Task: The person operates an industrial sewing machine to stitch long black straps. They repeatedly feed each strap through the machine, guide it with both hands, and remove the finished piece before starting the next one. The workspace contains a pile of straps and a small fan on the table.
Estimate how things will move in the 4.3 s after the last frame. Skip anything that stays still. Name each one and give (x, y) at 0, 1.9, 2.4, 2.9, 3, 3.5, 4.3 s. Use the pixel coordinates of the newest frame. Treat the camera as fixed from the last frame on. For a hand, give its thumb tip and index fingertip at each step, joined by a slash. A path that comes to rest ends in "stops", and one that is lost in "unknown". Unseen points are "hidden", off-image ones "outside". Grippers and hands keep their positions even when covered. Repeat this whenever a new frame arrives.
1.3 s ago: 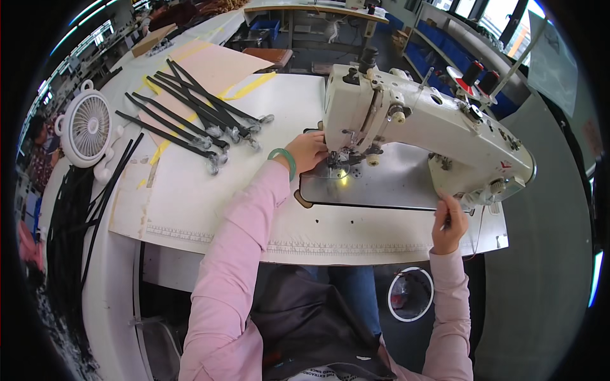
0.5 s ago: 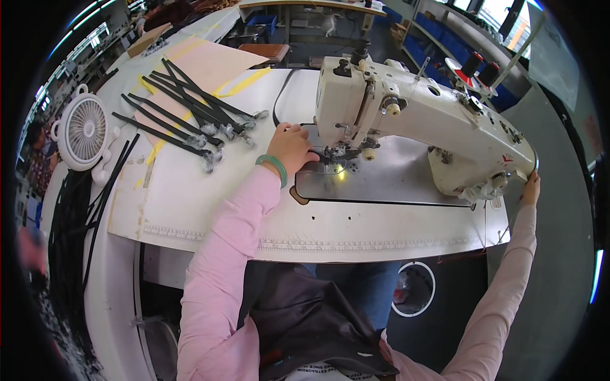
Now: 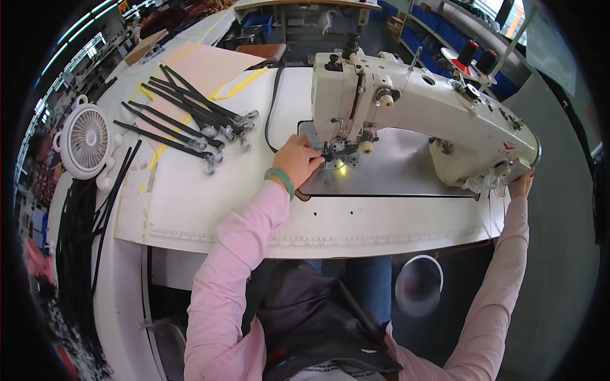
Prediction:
black strap with wrapped metal clasps: (274, 100) (269, 182) (344, 245) (339, 256) (339, 259) (342, 265) (336, 229)
small thread snips on a red cord: hidden hidden hidden (372, 262) (356, 251) (348, 239) (349, 241)
left hand: (320, 160)/(318, 157) (328, 210)/(329, 196) (337, 216)/(332, 182) (334, 203)/(329, 174) (332, 200)/(328, 174) (341, 323)/(334, 301) (317, 209)/(324, 194)
right hand: (530, 164)/(525, 162) (538, 159)/(534, 160) (531, 173)/(525, 170) (363, 247)/(357, 235) (348, 239)/(340, 228) (344, 233)/(339, 226) (342, 236)/(338, 226)

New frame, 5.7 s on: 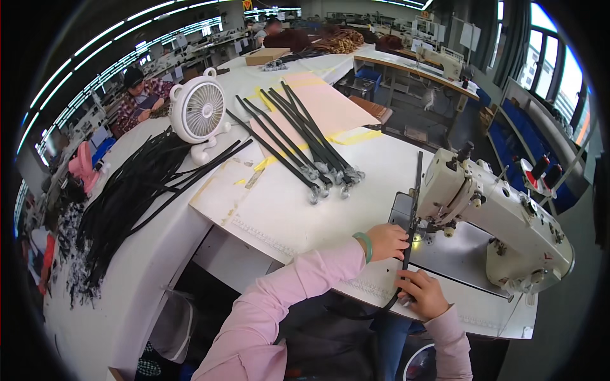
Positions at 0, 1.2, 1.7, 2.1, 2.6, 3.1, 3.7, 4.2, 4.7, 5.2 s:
black strap with wrapped metal clasps: (407, 255) (401, 263) (401, 262) (403, 258) (404, 255) (406, 244) (411, 227) (410, 227) (403, 225) (409, 225)
small thread snips on a red cord: (405, 299) (401, 301) (400, 301) (401, 304) (408, 309) (415, 283) (428, 273) hidden hidden hidden
left hand: (398, 259)/(405, 246) (393, 258)/(402, 241) (393, 258)/(401, 241) (395, 260)/(401, 242) (396, 261)/(402, 242) (398, 252)/(402, 243) (405, 246)/(408, 237) (405, 244)/(410, 237) (400, 240)/(402, 237) (401, 239)/(404, 238)
right hand: (402, 296)/(399, 285) (397, 297)/(395, 286) (397, 298)/(394, 285) (401, 298)/(396, 286) (408, 304)/(400, 289) (416, 284)/(407, 269) (432, 271)/(429, 255) (581, 259)/(579, 260) (568, 266)/(566, 265) (570, 272)/(566, 271)

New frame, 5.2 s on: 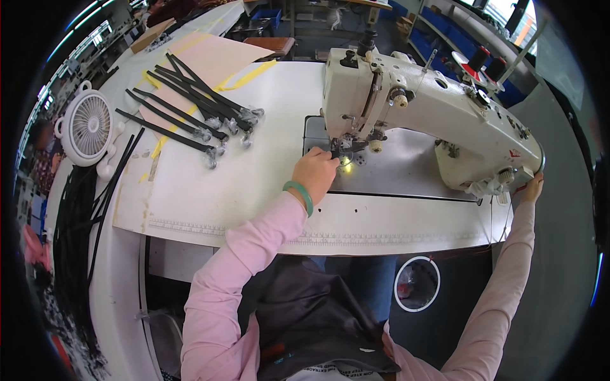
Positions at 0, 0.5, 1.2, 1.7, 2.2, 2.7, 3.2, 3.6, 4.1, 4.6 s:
black strap with wrapped metal clasps: (335, 150) (333, 149) (331, 149) (334, 147) (341, 147) (333, 148) (333, 148) (309, 121) (316, 110) (316, 110)
black strap with wrapped metal clasps: (162, 130) (162, 130) (162, 130) (162, 130) (162, 130) (162, 130) (162, 130) (162, 130) (162, 130) (139, 161)
sewing machine handwheel: (541, 160) (538, 158) (537, 156) (542, 158) (553, 164) (537, 157) (540, 162) (539, 152) (544, 164) (544, 164)
left hand: (330, 168)/(333, 166) (329, 168)/(333, 162) (330, 165)/(333, 162) (330, 164)/(334, 162) (333, 165)/(334, 164) (328, 167)/(330, 164) (326, 167)/(330, 161) (304, 143)/(308, 140) (274, 137)/(284, 123) (236, 195)/(244, 185)
right hand: (541, 170)/(535, 168) (539, 166)/(532, 166) (541, 164)/(536, 165) (542, 163)/(536, 165) (549, 162)/(545, 164) (540, 162)/(536, 162) (536, 175)/(532, 171) (544, 148)/(541, 151) (540, 176)/(534, 172) (422, 226)/(409, 226)

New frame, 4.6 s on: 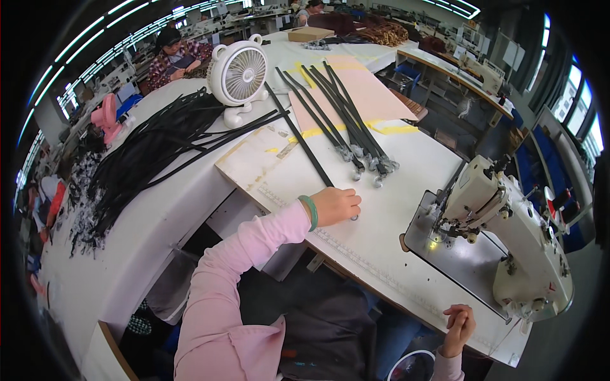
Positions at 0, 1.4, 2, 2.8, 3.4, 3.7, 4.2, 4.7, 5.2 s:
black strap with wrapped metal clasps: (299, 139) (383, 296) (394, 281) (393, 276) (397, 275) (401, 276) (392, 281) stops
left hand: (345, 217)/(356, 213) (385, 201)/(397, 201) (410, 245)/(422, 230) (415, 238)/(424, 232) stops
right hand: (466, 311)/(455, 309) (345, 338)/(342, 333) (389, 329)/(394, 317) (576, 285)/(574, 289) (575, 281)/(571, 285) (579, 289)/(576, 292) (570, 299)/(566, 302) (562, 313)/(559, 310) (557, 316)/(555, 315)

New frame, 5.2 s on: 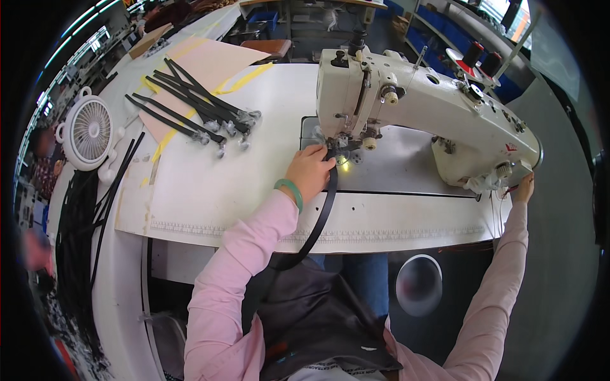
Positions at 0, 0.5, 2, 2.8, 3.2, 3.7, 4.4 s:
black strap with wrapped metal clasps: (314, 236) (309, 234) (308, 236) (313, 237) (317, 238) (329, 238) (335, 233)
small thread snips on a red cord: hidden hidden hidden hidden hidden (386, 236) (349, 230)
left hand: (323, 173)/(330, 161) (322, 172)/(329, 163) (319, 168)/(329, 159) (320, 173)/(327, 162) (316, 175)/(326, 163) (319, 187)/(327, 181) (306, 166)/(321, 163)
right hand: (531, 168)/(526, 166) (539, 146)/(536, 149) (540, 140)/(538, 141) (543, 143)/(541, 144) (530, 171)/(524, 171) (377, 219)/(376, 208) (341, 227)/(332, 212)

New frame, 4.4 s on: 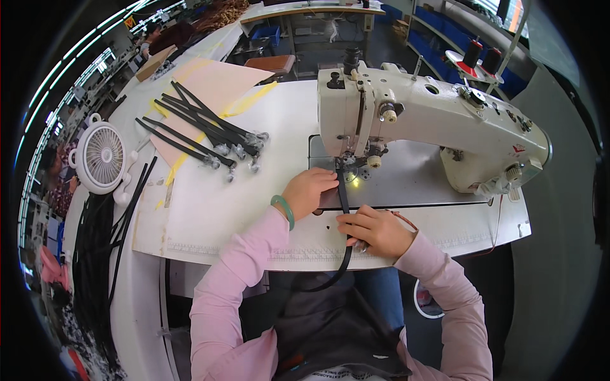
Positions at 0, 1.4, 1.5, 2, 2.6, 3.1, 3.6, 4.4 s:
black strap with wrapped metal clasps: hidden (301, 125) (298, 127) (289, 121) (86, 223) hidden hidden hidden
small thread snips on a red cord: (363, 246) (327, 179) (333, 192) (366, 232) (357, 236) (359, 239) (358, 243) hidden
left hand: (320, 184)/(334, 180) (310, 196)/(306, 160) (310, 195)/(305, 157) (288, 183)/(282, 152) (70, 298)/(74, 288) (197, 224)/(200, 209) (333, 196)/(339, 185) unknown
right hand: (355, 243)/(346, 229) (333, 182)/(333, 172) (341, 200)/(336, 185) (360, 230)/(347, 219) (358, 230)/(348, 220) (351, 235)/(347, 225) (352, 240)/(348, 230) unknown

